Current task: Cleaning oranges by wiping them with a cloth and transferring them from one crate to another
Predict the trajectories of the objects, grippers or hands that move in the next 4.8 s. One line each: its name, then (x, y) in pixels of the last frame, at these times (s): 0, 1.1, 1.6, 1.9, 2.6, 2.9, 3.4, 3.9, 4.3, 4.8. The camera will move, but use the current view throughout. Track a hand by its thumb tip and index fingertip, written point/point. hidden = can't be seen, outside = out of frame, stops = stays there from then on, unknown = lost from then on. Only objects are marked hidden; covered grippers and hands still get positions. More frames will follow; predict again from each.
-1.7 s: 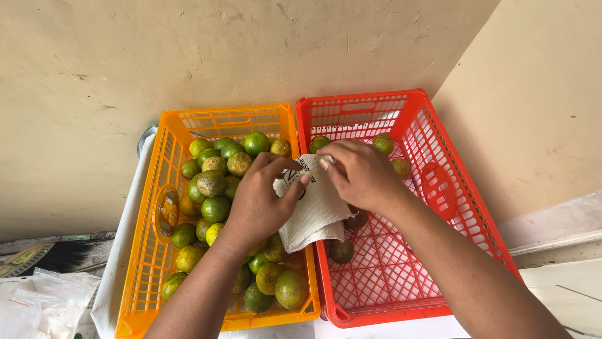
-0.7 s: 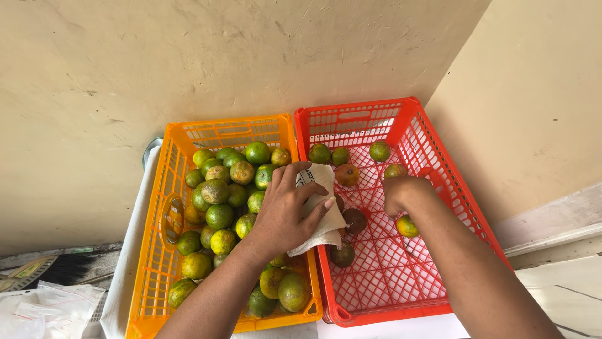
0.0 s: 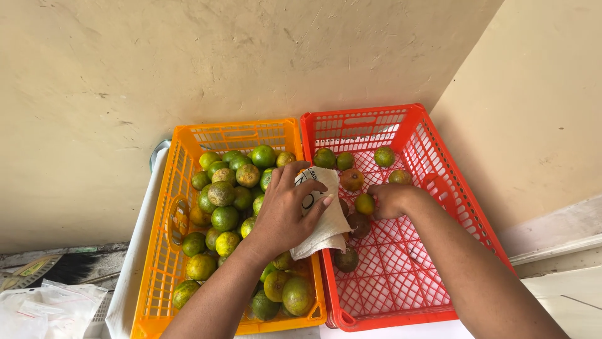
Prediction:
white cloth with black lettering: (323, 213) (323, 212) (317, 213) (312, 214) (328, 218) (347, 181) (323, 190) (317, 203) stops
yellow-green orange: (365, 203) (356, 165) (297, 168) (282, 161) (287, 164) (299, 171) (301, 179) (295, 175) stops
left hand: (330, 198)/(324, 192) (325, 187)/(315, 167) (295, 162)/(294, 152) (273, 154)/(276, 144) (282, 159)/(283, 148) (298, 168)/(297, 149) (307, 180)/(304, 167) (306, 182)/(299, 170) (301, 176)/(300, 170) (308, 182)/(301, 166)
right hand: (373, 221)/(370, 197) (354, 183)/(363, 156) (318, 180)/(320, 141) (308, 192)/(312, 168) (320, 189)/(322, 185) (359, 143)/(362, 155) (325, 178)/(304, 155) (316, 184)/(301, 158) (309, 184)/(292, 163) (319, 186)/(304, 160)

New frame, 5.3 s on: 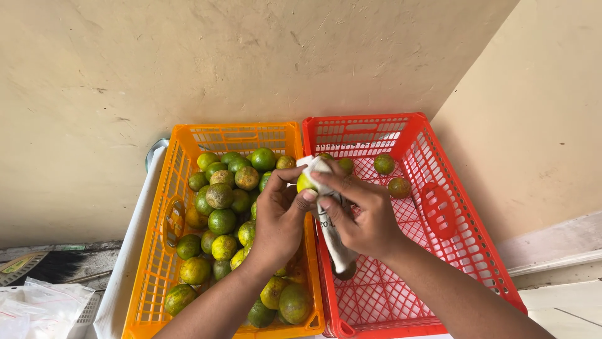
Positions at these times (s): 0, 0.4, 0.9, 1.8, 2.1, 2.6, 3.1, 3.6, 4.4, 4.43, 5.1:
white cloth with black lettering: (328, 213) (320, 200) (319, 201) (324, 210) (321, 200) (323, 199) (328, 204) (333, 210) (327, 201) (327, 203) (334, 212)
left hand: (312, 189)/(308, 173) (304, 183)/(304, 168) (293, 180)/(301, 164) (313, 190)/(311, 165) (295, 180)/(303, 162) (294, 181)/(302, 167) (308, 185)/(306, 163) (311, 187)/(315, 165) (309, 181)/(311, 160) (309, 183)/(311, 161) (318, 188)/(305, 163)
right hand: (322, 198)/(309, 170) (320, 201)/(306, 178) (324, 199)/(311, 176) (331, 188)/(318, 164) (322, 195)/(309, 172) (322, 196)/(308, 175) (330, 186)/(320, 160) (336, 182)/(324, 156) (329, 189)/(318, 166) (330, 188)/(320, 163) (333, 186)/(324, 157)

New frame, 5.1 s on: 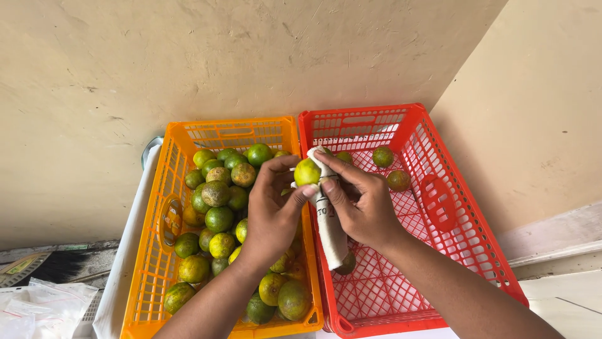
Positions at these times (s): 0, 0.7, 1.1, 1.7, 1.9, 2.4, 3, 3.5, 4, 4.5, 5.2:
white cloth with black lettering: (327, 209) (326, 207) (323, 206) (323, 206) (319, 200) (321, 203) (323, 208) (316, 200) (319, 201) (317, 202) (322, 209)
left hand: (311, 184)/(298, 159) (303, 179)/(303, 155) (303, 180)/(301, 161) (305, 183)/(287, 157) (303, 181)/(298, 158) (301, 179)/(300, 161) (305, 181)/(287, 154) (288, 172)/(293, 157) (290, 175)/(293, 161) (287, 174)/(294, 160) (301, 184)/(301, 156)
right hand: (326, 182)/(315, 152) (328, 182)/(318, 153) (323, 187)/(310, 158) (324, 186)/(313, 154) (321, 187)/(308, 159) (323, 187)/(317, 156) (319, 190)/(309, 158) (312, 195)/(298, 169) (316, 196)/(303, 170) (316, 190)/(303, 162) (321, 190)/(312, 160)

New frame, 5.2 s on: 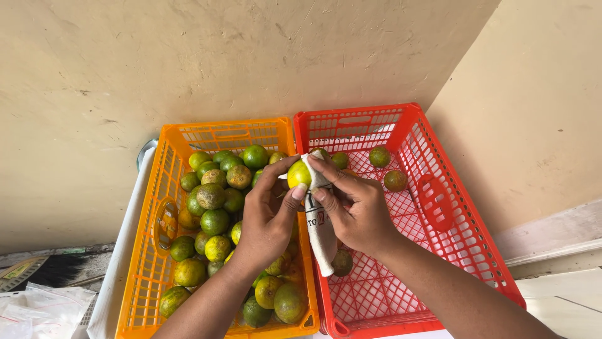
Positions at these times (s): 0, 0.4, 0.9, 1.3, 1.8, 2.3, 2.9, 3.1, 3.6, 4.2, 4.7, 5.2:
white cloth with black lettering: (319, 211) (323, 213) (330, 219) (322, 206) (324, 196) (338, 163) (332, 172) (348, 159) (361, 161) (371, 169) (349, 166) (349, 166)
yellow-green orange: (299, 175) (299, 179) (306, 183) (303, 173) (298, 174) (279, 171) (272, 208) hidden hidden hidden hidden hidden
left hand: (298, 185)/(298, 157) (302, 186)/(300, 163) (314, 192)/(308, 172) (302, 185)/(298, 155) (291, 181)/(291, 154) (285, 183)/(271, 158) (275, 213)/(275, 201) (284, 208)/(273, 214) (294, 191)/(280, 183) (299, 199)/(284, 189) stops
right hand: (318, 191)/(308, 162) (325, 182)/(309, 158) (333, 176)/(312, 159) (327, 181)/(311, 155) (325, 206)/(307, 152) (359, 167)/(346, 124) (345, 172)/(333, 139) (361, 159)/(354, 127) (377, 152)/(362, 137) (387, 149)/(383, 139) (349, 190)/(344, 172) (349, 187)/(348, 171)

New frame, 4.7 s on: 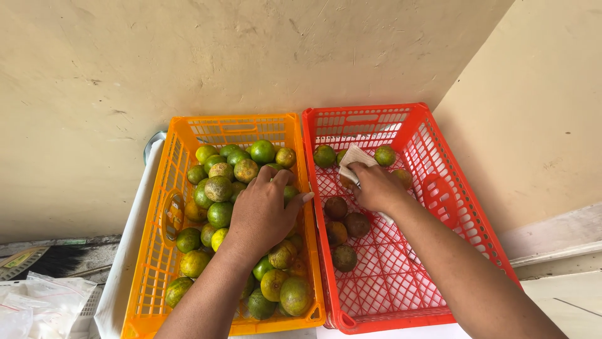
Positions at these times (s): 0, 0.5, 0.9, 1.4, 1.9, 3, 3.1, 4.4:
white cloth with black lettering: (356, 164) (355, 164) (355, 172) (363, 193) (356, 195) (334, 198) (333, 199) (326, 188)
ripe yellow orange: (349, 179) (349, 178) (351, 181) (348, 185) (333, 169) (317, 170) (314, 171) (311, 171)
left hand: (308, 195)/(292, 184) (311, 198)/(294, 183) (311, 200)/(295, 184) (316, 197)/(308, 182) (337, 198)/(320, 162) (299, 172)/(313, 157) (294, 171)/(318, 167) (308, 182)/(300, 164)
right hand: (355, 188)/(350, 170) (355, 184)/(353, 169) (346, 194)/(356, 167) (336, 198)/(353, 176) (340, 163)/(335, 164) (326, 169)/(314, 139) (331, 166)/(318, 140) (327, 168)/(313, 143)

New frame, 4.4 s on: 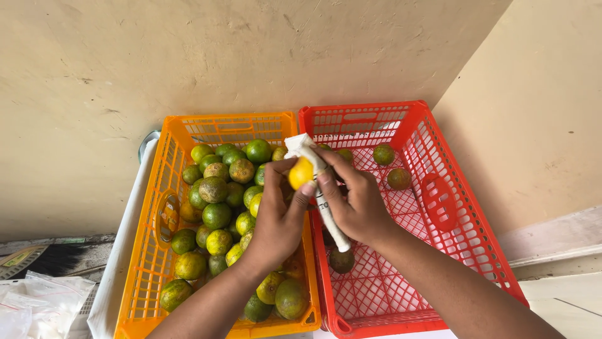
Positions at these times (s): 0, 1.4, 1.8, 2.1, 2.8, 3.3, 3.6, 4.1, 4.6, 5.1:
white cloth with black lettering: (320, 190) (333, 198) (332, 199) (320, 204) (330, 197) (327, 197) (327, 198) (326, 199) (329, 196) (322, 201)
ripe yellow orange: (303, 173) (314, 172) (316, 175) (293, 172) (306, 169) (305, 168) (304, 169) (300, 170) (303, 170) (285, 161)
left hand: (303, 183)/(294, 164) (311, 186)/(307, 150) (314, 187)/(315, 153) (268, 165)/(291, 152) (310, 184)/(298, 153) (306, 183)/(297, 152) (294, 174)/(294, 146) (301, 181)/(296, 149) (296, 178)/(293, 149) (271, 167)/(271, 145)
right hand: (321, 169)/(307, 143) (338, 173)/(321, 141) (341, 171)/(320, 138) (327, 190)/(303, 151) (331, 174)/(320, 148) (326, 182)/(314, 150) (326, 177)/(308, 145) (330, 174)/(308, 151) (325, 177)/(308, 140) (320, 180)/(303, 151)

